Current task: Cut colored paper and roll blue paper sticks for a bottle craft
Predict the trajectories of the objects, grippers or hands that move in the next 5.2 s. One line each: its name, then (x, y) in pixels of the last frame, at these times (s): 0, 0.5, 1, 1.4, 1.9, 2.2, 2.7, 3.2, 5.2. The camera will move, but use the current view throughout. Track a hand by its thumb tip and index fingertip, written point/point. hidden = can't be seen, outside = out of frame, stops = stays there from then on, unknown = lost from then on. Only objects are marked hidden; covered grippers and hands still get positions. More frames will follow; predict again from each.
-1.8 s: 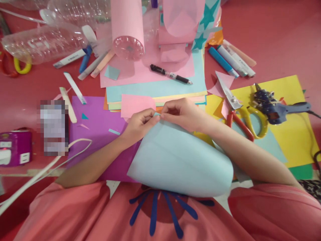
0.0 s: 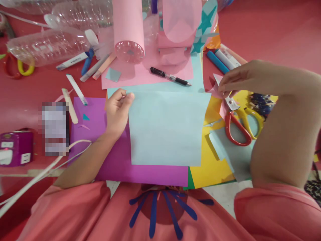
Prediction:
large light blue paper sheet: (168, 129) (190, 119) (204, 89) (188, 114) (187, 89) (173, 90) (183, 100) (177, 99) (161, 77)
left hand: (137, 95)/(129, 104) (142, 98)/(140, 95) (147, 109)/(152, 96) (157, 118)/(164, 111) (148, 110)/(152, 96) (149, 109)/(149, 93) (151, 110)/(149, 93) (138, 100)/(156, 106) (135, 99)/(142, 99)
right hand: (216, 90)/(215, 96) (220, 86)/(219, 88) (194, 141)/(181, 140) (164, 162)/(161, 151) (176, 114)/(181, 116) (174, 97)/(172, 93) (176, 102)/(188, 105) (155, 132)/(149, 122) unknown

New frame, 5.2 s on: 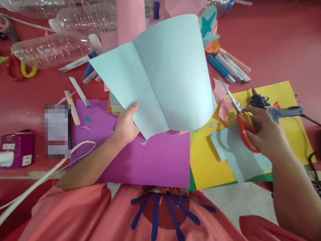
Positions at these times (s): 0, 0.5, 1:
large light blue paper sheet: (163, 80) (143, 75) (156, 79)
scissors with red and yellow handles: hidden (248, 156) (238, 164)
left hand: (138, 101)/(144, 101) (127, 95)/(138, 93) (138, 101)/(145, 96)

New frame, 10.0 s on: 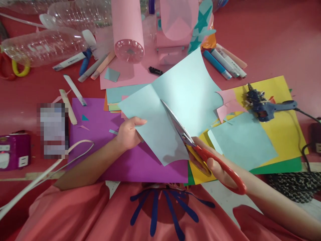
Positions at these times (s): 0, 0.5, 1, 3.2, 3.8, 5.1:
large light blue paper sheet: hidden hidden (178, 105) (187, 110) (200, 96) (200, 96)
scissors with red and yellow handles: hidden (193, 144) (196, 147) hidden hidden (215, 120)

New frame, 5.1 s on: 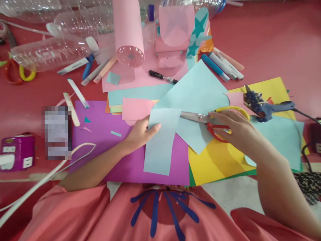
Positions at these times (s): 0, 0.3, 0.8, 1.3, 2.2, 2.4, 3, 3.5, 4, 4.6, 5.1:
small light blue paper rectangle: (161, 141) (161, 131) (155, 117) (168, 127) (164, 130) stops
left hand: (161, 125)/(158, 126) (157, 116)/(155, 115) (147, 106)/(150, 102) (167, 130)/(166, 118) (163, 124)/(159, 108) (161, 123)/(160, 113) (158, 124)/(161, 115) (159, 123)/(164, 116) (160, 123)/(163, 116) (161, 123)/(162, 113) (161, 123)/(163, 117)
right hand: (215, 126)/(208, 116) (191, 132)/(179, 124) (160, 145)/(157, 144) (169, 124)/(170, 120) (168, 119)/(181, 124) (168, 118)/(183, 125) (167, 119)/(175, 125) (168, 116)/(178, 125) stops

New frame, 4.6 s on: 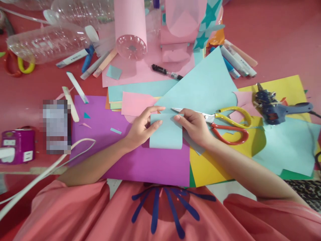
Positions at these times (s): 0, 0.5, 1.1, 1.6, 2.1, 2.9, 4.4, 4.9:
small light blue paper rectangle: (166, 131) (166, 131) (169, 129) (163, 118) (160, 120) (166, 117) (171, 109) (171, 108)
left hand: (163, 122)/(164, 111) (163, 121)/(165, 115) (164, 125)/(165, 110) (149, 107)/(153, 106) (155, 111)/(153, 106) (155, 111)/(149, 98) (155, 110)/(155, 110) (154, 112)/(155, 101)
right hand: (174, 115)/(180, 125) (172, 114)/(180, 125) (177, 118)/(180, 126) (175, 118)/(186, 127) (171, 119)/(184, 128) (176, 115)/(188, 126) (181, 105)/(195, 117) (181, 106)/(195, 117)

